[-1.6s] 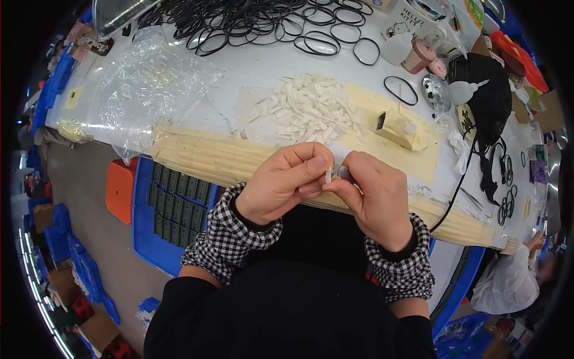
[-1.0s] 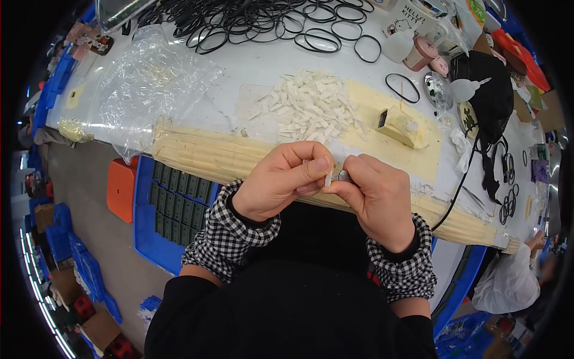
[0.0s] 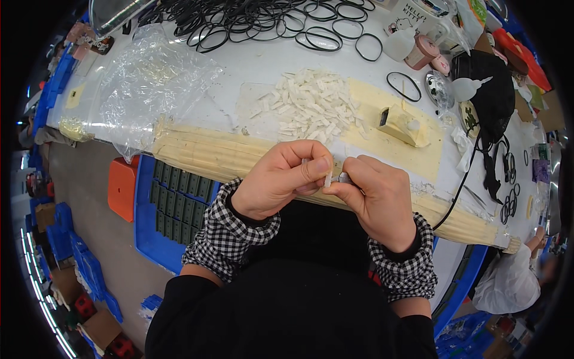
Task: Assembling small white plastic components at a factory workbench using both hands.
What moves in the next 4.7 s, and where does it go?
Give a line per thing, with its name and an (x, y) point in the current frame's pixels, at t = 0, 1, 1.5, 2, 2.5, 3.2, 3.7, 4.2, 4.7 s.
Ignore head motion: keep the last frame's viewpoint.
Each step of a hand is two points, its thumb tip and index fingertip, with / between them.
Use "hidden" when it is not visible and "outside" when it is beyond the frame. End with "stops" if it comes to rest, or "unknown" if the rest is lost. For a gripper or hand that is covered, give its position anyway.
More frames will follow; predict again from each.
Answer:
small metal trimming blade: (343, 178) (344, 177) (344, 176) (349, 164) (347, 169) (360, 156) (360, 151) (338, 173) (335, 172)
small white plastic piece: (328, 180) (328, 178) (328, 177) (326, 168) (330, 169) (307, 153) (298, 152) (318, 171) (318, 172)
left hand: (325, 158)/(328, 173) (326, 156)/(321, 175) (325, 156)/(320, 174) (322, 156)/(313, 170) (323, 154)/(318, 169) (301, 134)/(307, 152) (292, 130)/(301, 152) (311, 148)/(317, 165) (313, 150)/(317, 166)

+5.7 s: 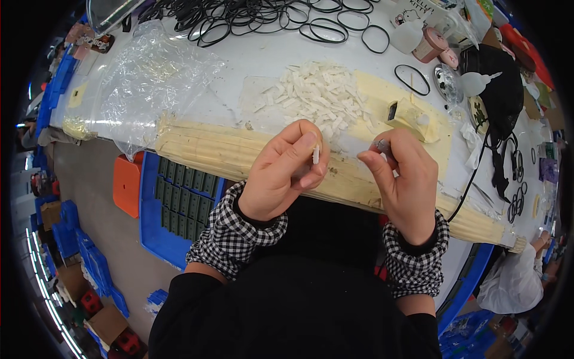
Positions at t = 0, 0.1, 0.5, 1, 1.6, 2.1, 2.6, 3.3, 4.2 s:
small metal trimming blade: (383, 146) (388, 147) (349, 147) (377, 155) (351, 158) (351, 158) (348, 162) stops
small white plastic piece: hidden hidden hidden (342, 147) (333, 158) stops
handful of white plastic pieces: hidden (297, 164) (292, 154) (305, 150) hidden hidden hidden hidden hidden
left hand: (307, 132)/(316, 150) (304, 129)/(316, 141) (292, 121)/(311, 118) (333, 143)/(342, 137) (325, 137)/(334, 151) (324, 138)/(332, 151) (326, 140)/(334, 151) stops
right hand: (358, 155)/(379, 151) (372, 148)/(385, 147) (349, 152)/(353, 146) (349, 153)/(356, 149) (330, 168)/(360, 162) (332, 167)/(362, 162) (331, 169)/(356, 165) (332, 170)/(355, 164) (333, 174)/(359, 168)

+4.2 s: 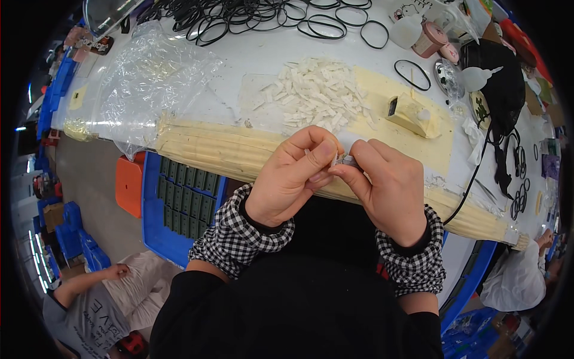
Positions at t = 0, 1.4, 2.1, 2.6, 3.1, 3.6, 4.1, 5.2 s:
small metal trimming blade: (348, 161) (351, 156) (347, 160) (346, 160) (346, 162) (355, 149) (358, 147) (363, 160)
small white plastic piece: (335, 159) (332, 156) (332, 161) (332, 161) (332, 163) (316, 146) (301, 131) (340, 161)
left hand: (326, 141)/(335, 150) (325, 136)/(333, 153) (325, 141)/(332, 156) (325, 141)/(332, 158) (325, 142)/(332, 160) (286, 113)/(299, 115) (289, 116)/(304, 113) (330, 144)/(338, 157)
right hand: (332, 170)/(358, 164) (328, 170)/(355, 159) (328, 172)/(352, 163) (327, 173)/(351, 162) (328, 176)/(351, 163) (349, 153)/(357, 149) (357, 152)/(357, 141) (340, 173)/(356, 156)

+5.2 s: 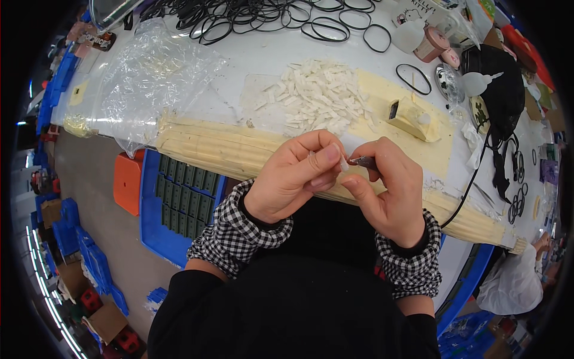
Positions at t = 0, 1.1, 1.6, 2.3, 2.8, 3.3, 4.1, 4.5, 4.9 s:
small metal trimming blade: (364, 162) (352, 167) (353, 165) (351, 167) (351, 167) (370, 160) (352, 140) (355, 190) (357, 157)
small white plastic piece: (343, 162) (336, 167) (335, 166) (335, 166) (335, 167) (327, 152) hidden hidden hidden
handful of white plastic pieces: hidden hidden hidden hidden hidden hidden (288, 148) (302, 149) hidden
left hand: (332, 146)/(340, 159) (329, 145)/(334, 161) (330, 144)/(334, 160) (329, 144)/(333, 160) (329, 144)/(334, 159) (319, 134)/(322, 151) (289, 115)/(307, 120) (328, 140)/(336, 145) (326, 138)/(335, 148)
right hand: (341, 175)/(358, 159) (334, 175)/(364, 171) (333, 174)/(364, 169) (333, 176)/(363, 172) (335, 175)/(365, 170) (346, 167)/(370, 167) (347, 144)/(352, 137) (346, 161)/(355, 154) (335, 168)/(361, 158)

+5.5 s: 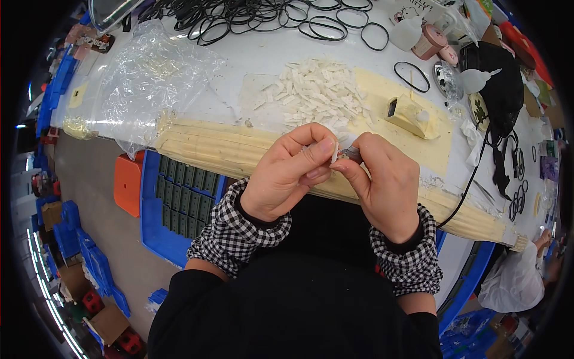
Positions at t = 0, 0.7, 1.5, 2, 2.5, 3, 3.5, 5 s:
small metal trimming blade: (352, 153) (352, 156) (351, 158) (353, 159) (364, 165) (332, 157) (371, 150) (353, 163)
small white plastic piece: hidden hidden hidden hidden hidden hidden (339, 138) (333, 166)
handful of white plastic pieces: hidden hidden hidden hidden (294, 148) (278, 144) (297, 143) hidden
left hand: (324, 138)/(333, 148) (324, 142)/(333, 151) (326, 144)/(333, 154) (326, 142)/(333, 153) (319, 134)/(320, 145) (270, 116)/(285, 124) (324, 135)/(330, 131) (324, 140)/(333, 153)
right hand: (332, 163)/(358, 157) (331, 165)/(358, 159) (332, 168)/(358, 161) (336, 167)/(361, 164) (350, 160)/(345, 142) (339, 161)/(336, 149) (352, 149)/(359, 141) (329, 174)/(358, 166)

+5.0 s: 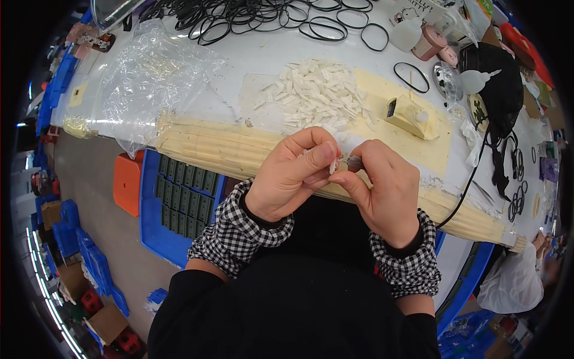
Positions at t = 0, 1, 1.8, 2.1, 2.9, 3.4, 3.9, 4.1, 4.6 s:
small metal trimming blade: (353, 162) (348, 164) (347, 168) (346, 167) (347, 166) (345, 168) (369, 146) (340, 153) (370, 158)
small white plastic piece: (333, 166) (331, 165) (330, 167) (332, 168) (334, 167) (334, 167) (290, 128) hidden hidden
handful of white plastic pieces: hidden hidden hidden hidden hidden hidden hidden (279, 141) (302, 145)
left hand: (324, 139)/(333, 153) (325, 138)/(332, 157) (326, 143)/(333, 156) (323, 143)/(335, 155) (324, 144)/(339, 154) (323, 143)/(340, 156) (278, 108)/(294, 117) (270, 104)/(289, 115) (322, 137)/(331, 140)
right hand: (329, 174)/(358, 166) (327, 173)/(362, 167) (327, 178)/(361, 171) (324, 181)/(354, 170) (325, 181)/(343, 159) (326, 181)/(345, 160) (355, 152)/(366, 145) (339, 159)/(341, 150) (343, 154)/(357, 150)

